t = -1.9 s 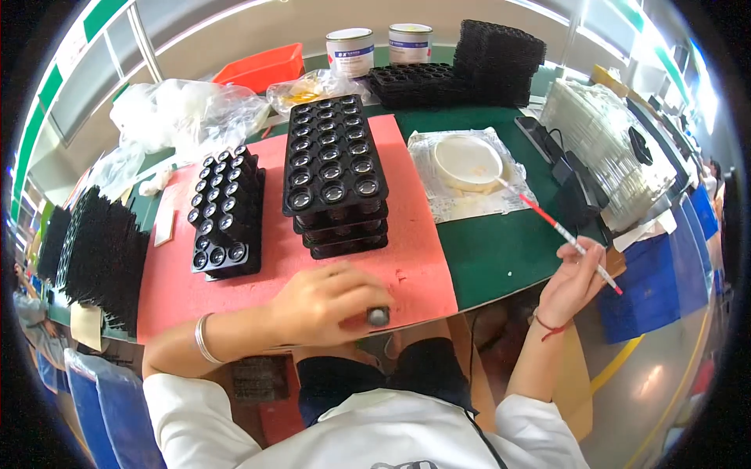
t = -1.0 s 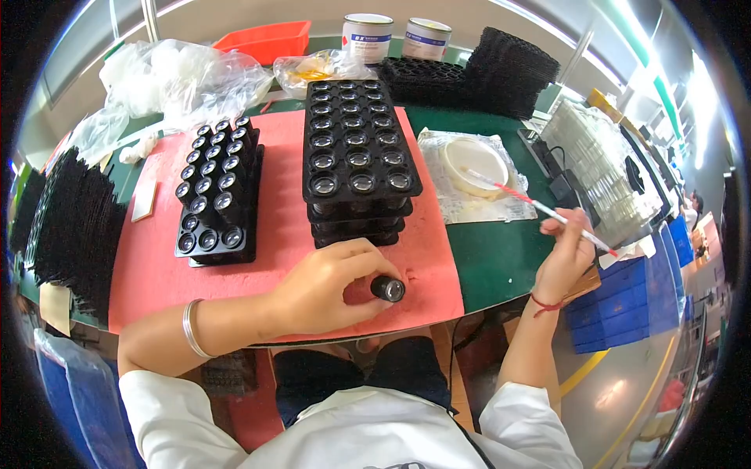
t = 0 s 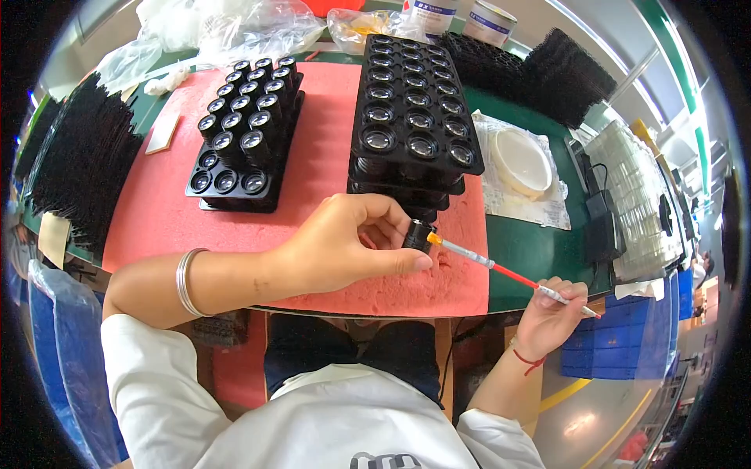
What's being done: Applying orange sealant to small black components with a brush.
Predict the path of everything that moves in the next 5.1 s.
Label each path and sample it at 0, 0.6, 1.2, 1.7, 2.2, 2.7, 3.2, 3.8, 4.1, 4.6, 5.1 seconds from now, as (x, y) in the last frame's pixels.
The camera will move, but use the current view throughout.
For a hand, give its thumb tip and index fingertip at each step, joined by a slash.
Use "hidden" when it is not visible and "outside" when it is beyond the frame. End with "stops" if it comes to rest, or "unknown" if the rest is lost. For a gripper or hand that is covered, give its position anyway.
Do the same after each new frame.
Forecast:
red and white brush: (510, 274) (523, 281) (513, 281) (511, 282) (527, 283) (540, 282) (534, 279) (525, 275) (567, 239) (587, 245) (594, 245)
small black cylindrical component: (419, 237) (423, 237) (419, 238) (422, 241) (425, 247) (280, 171) (201, 146) stops
black plastic tray with holes: (415, 100) (415, 100) (415, 100) (415, 100) (415, 100) (415, 100) (415, 100) (415, 100) (404, 102) (409, 48) (497, 49)
left hand: (420, 267)/(405, 246) (420, 265)/(413, 247) (419, 266)/(401, 249) (421, 265)/(415, 248) (412, 271)/(424, 246) (279, 199)/(265, 165) (209, 162)/(193, 151) (331, 104)/(302, 29) (463, 102)/(422, 14) (471, 65)/outside (499, 68)/(499, 39)
right hand: (584, 300)/(564, 299) (594, 304)/(575, 302) (581, 308)/(568, 303) (575, 309)/(565, 302) (584, 305)/(574, 302) (590, 303)/(580, 304) (588, 301)/(578, 302) (586, 303)/(575, 302) (595, 306)/(591, 287) stops

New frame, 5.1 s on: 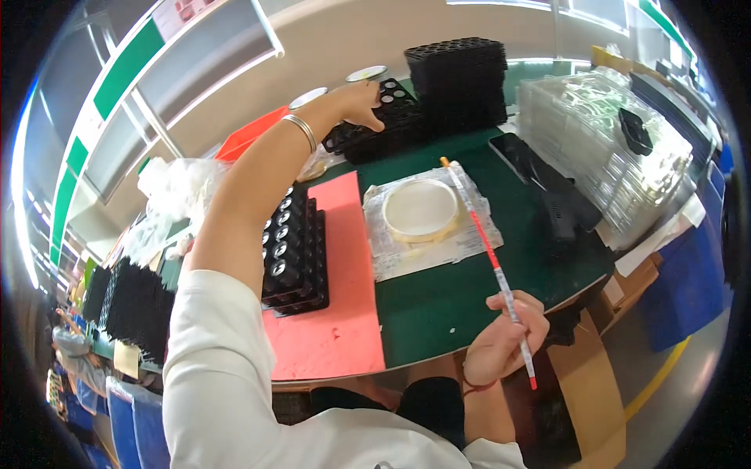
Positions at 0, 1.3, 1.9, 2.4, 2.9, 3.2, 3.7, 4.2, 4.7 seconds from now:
red and white brush: (493, 260) (489, 256) (478, 240) (454, 244) (495, 231) (501, 231) (506, 240) (449, 318) (420, 328)
small black cylindrical component: hidden (244, 279) (315, 346) (315, 345) (311, 338) (312, 331) (311, 328) (309, 318) (304, 318)
left hand: (381, 131)/(373, 102) (254, 291)/(236, 279) (311, 353)/(313, 335) (312, 354)/(311, 335) (309, 351)/(309, 330) (308, 349)/(312, 326) (305, 345)/(312, 323) (301, 335)/(315, 324) (298, 335)/(312, 327)
right hand: (520, 328)/(517, 306) (518, 299)/(511, 280) (491, 238)/(493, 238) (460, 240)/(466, 242) (550, 255)/(532, 248) (522, 238)/(517, 233) (531, 243)/(523, 242) (505, 329)/(495, 328) (469, 346)/(470, 340)

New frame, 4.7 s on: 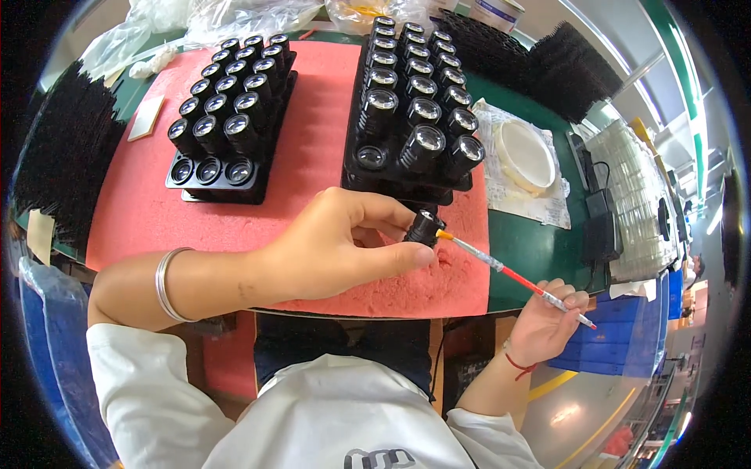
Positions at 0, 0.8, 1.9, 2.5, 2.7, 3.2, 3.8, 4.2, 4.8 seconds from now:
red and white brush: (516, 277) (536, 272) (530, 265) (540, 265) (533, 274) (518, 278) (519, 277) (523, 277) (534, 273)
small black cylindrical component: (425, 230) (437, 287) hidden (233, 160) stops
small black cylindrical component: (422, 148) (422, 148) (422, 148) (432, 257) (434, 247) (433, 234) (435, 235) (437, 235) (211, 168)
left hand: (425, 258)/(422, 243) (415, 308)/(427, 269) (289, 185)/(251, 156) (417, 267)/(437, 235) (434, 270)/(423, 246) (429, 260)/(412, 244) (434, 250)/(434, 235) (433, 245)/(440, 233) (226, 192)/(199, 161)
right hand: (581, 311)/(568, 304) (587, 310)/(578, 305) (583, 306)/(574, 300) (587, 301)/(582, 298) (584, 307)/(577, 303) (577, 311)/(565, 308) (576, 310)/(566, 303) (578, 309)/(568, 304) (581, 313)/(574, 308)

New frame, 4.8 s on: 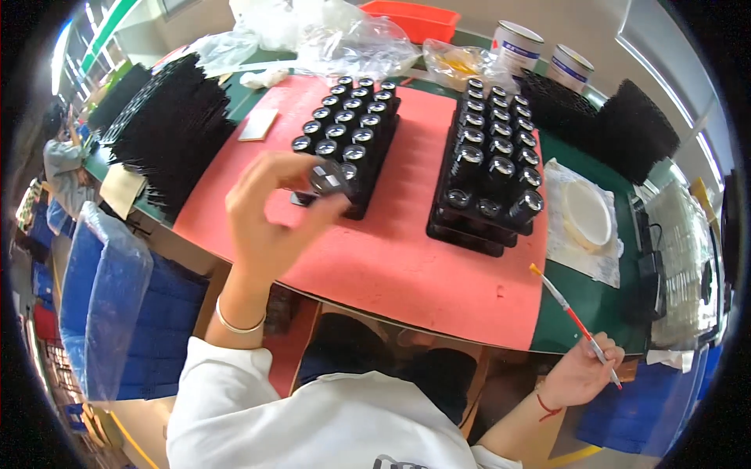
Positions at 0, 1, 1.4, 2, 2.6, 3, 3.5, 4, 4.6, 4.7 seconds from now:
red and white brush: (575, 320) (571, 315) (569, 314) (618, 305) (623, 283) (612, 304) (560, 325) (564, 327) (577, 323) (575, 321)
small black cylindrical component: (330, 179) (315, 171) stops
small black cylindrical component: (468, 162) (468, 162) (463, 159) (482, 297) (480, 296) (489, 266) (488, 267) (492, 275) (335, 213) (262, 172)
left hand: (338, 200)/(322, 171) (338, 176)/(318, 148) (453, 176)/(444, 141) (467, 306)/(485, 286) (467, 307)/(483, 284) (482, 286)/(481, 270) (485, 287)/(474, 275) (477, 285)/(491, 271) (342, 223)/(325, 186) (283, 187)/(259, 165)
right hand: (611, 362)/(606, 357) (611, 358)/(605, 355) (613, 357)/(603, 352) (636, 345)/(630, 329) (641, 294)/(628, 287) (638, 350)/(631, 344) (611, 359)/(601, 354) (610, 359)/(601, 356) (616, 358)/(607, 357) (615, 356)/(606, 355)

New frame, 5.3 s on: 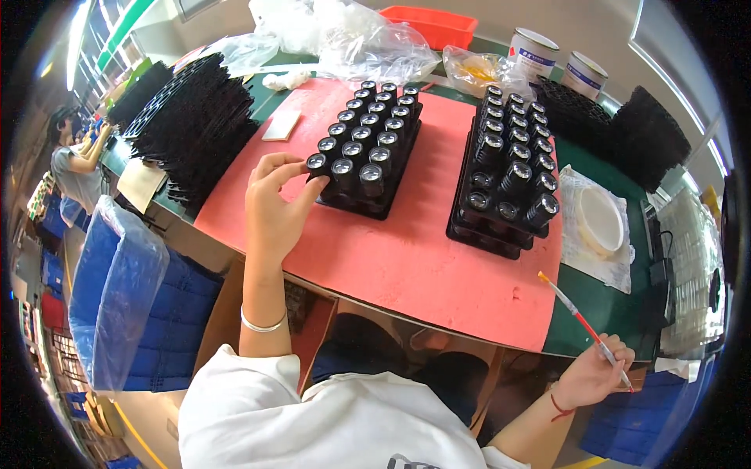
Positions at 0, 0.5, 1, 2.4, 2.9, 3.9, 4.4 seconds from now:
red and white brush: (586, 325) (581, 320) (579, 320) (573, 326) (592, 322) (658, 299) (590, 329)
small black cylindrical component: (490, 147) (490, 147) (490, 147) (490, 147) (483, 130) (489, 295) (502, 269)
black plastic tray with holes: hidden (185, 73) (216, 34) (367, 131) stops
left hand: (319, 182)/(305, 168) (197, 70)/(173, 67) (218, 55)/(187, 38) (431, 132)/(383, 87) (484, 152)/(475, 122) (477, 303)/(493, 279) (498, 289)/(485, 278)
right hand: (624, 361)/(616, 358) (623, 359)/(615, 355) (625, 359)/(614, 354) (619, 364)/(610, 357) (627, 369)/(620, 359) (671, 307)/(659, 301) (631, 368)/(621, 363)

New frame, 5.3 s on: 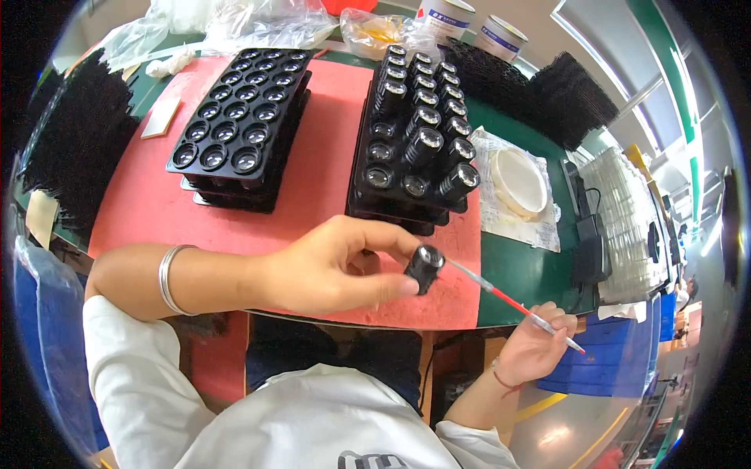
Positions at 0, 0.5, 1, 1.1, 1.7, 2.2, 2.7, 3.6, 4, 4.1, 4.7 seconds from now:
red and white brush: (513, 303) (522, 289) (526, 292) (522, 288) (522, 286) (518, 290) (569, 259) (543, 319) (535, 315) (535, 316) (563, 279)
small black cylindrical component: (425, 267) (321, 11) (308, 42) (304, 44) stops
small black cylindrical component: (392, 96) (392, 96) (392, 96) (392, 96) (392, 96) (395, 93) (472, 299) (458, 259) (456, 262) (456, 263) (466, 312)
left hand: (414, 291)/(426, 269) (314, 32)/(319, 13) (299, 55)/(302, 37) (298, 55)/(300, 37) (332, 45)/(325, 29) (376, 138)/(393, 104) (434, 319)/(468, 307) (454, 280)/(454, 260) (455, 276)/(455, 259) (453, 276)/(457, 260) (447, 336)/(464, 296)
right hand: (568, 327)/(555, 325) (566, 320)/(560, 321) (570, 322)/(562, 321) (570, 320)/(561, 318) (567, 321)/(561, 318) (565, 321)/(558, 319) (590, 279)/(580, 269) (608, 361)/(590, 357) (597, 363)/(579, 352) (597, 366)/(580, 352) (600, 328)/(590, 318)

